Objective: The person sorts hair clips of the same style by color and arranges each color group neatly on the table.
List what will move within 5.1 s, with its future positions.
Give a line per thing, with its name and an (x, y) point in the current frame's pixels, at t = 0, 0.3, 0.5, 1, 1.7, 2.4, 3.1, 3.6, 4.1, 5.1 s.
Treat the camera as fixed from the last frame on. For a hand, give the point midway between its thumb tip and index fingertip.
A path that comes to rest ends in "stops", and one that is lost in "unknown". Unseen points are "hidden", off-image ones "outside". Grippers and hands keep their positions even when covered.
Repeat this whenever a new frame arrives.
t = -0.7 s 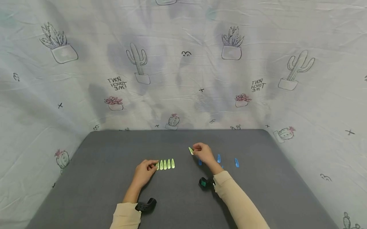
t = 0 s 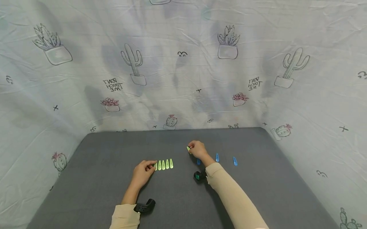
light green snap hair clip: (189, 149) (188, 149) (188, 150) (186, 151) (178, 158) (175, 162) stops
right hand: (187, 150) (187, 149) (186, 149) (184, 150) (176, 158) (174, 162) (176, 161) (189, 158) (209, 162) (219, 170)

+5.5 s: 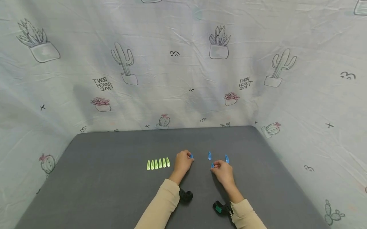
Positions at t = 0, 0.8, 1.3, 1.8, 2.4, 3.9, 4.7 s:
blue snap hair clip: (192, 157) (191, 158) (189, 159) (172, 162) (150, 172) (148, 176) (149, 175)
left hand: (191, 158) (189, 158) (187, 159) (170, 161) (147, 172) (146, 178) (146, 179)

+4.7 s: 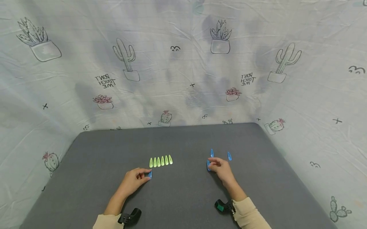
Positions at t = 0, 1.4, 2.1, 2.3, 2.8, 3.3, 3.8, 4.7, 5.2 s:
blue snap hair clip: (208, 165) (160, 172) (155, 172) stops
right hand: (207, 164) (158, 172) (154, 171) (153, 171) (159, 167) (178, 157) (197, 152) (229, 149) (230, 151)

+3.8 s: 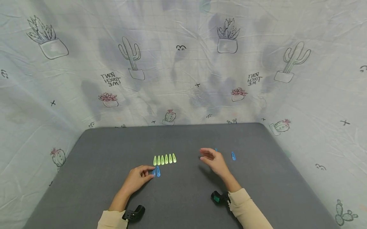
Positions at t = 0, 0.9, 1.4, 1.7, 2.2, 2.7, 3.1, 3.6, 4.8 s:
blue snap hair clip: (233, 156) (233, 156) (233, 156) (233, 155) (233, 155) (229, 157) (216, 160) (199, 166) (164, 170)
right hand: (200, 155) (233, 152) (234, 154) (234, 154) (233, 155) (229, 155) (216, 158) (198, 164) (162, 168)

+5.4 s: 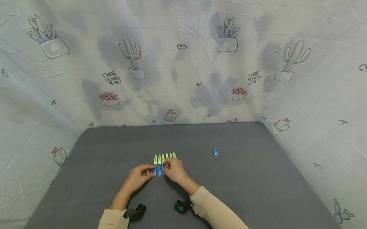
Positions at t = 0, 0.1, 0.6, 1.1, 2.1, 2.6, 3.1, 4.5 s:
blue snap hair clip: (216, 151) (216, 151) (216, 151) (216, 151) (216, 150) (216, 151) (201, 157) (169, 170)
right hand: (162, 168) (162, 168) (173, 162) (202, 150) (216, 150) (215, 151) (200, 156) (167, 169)

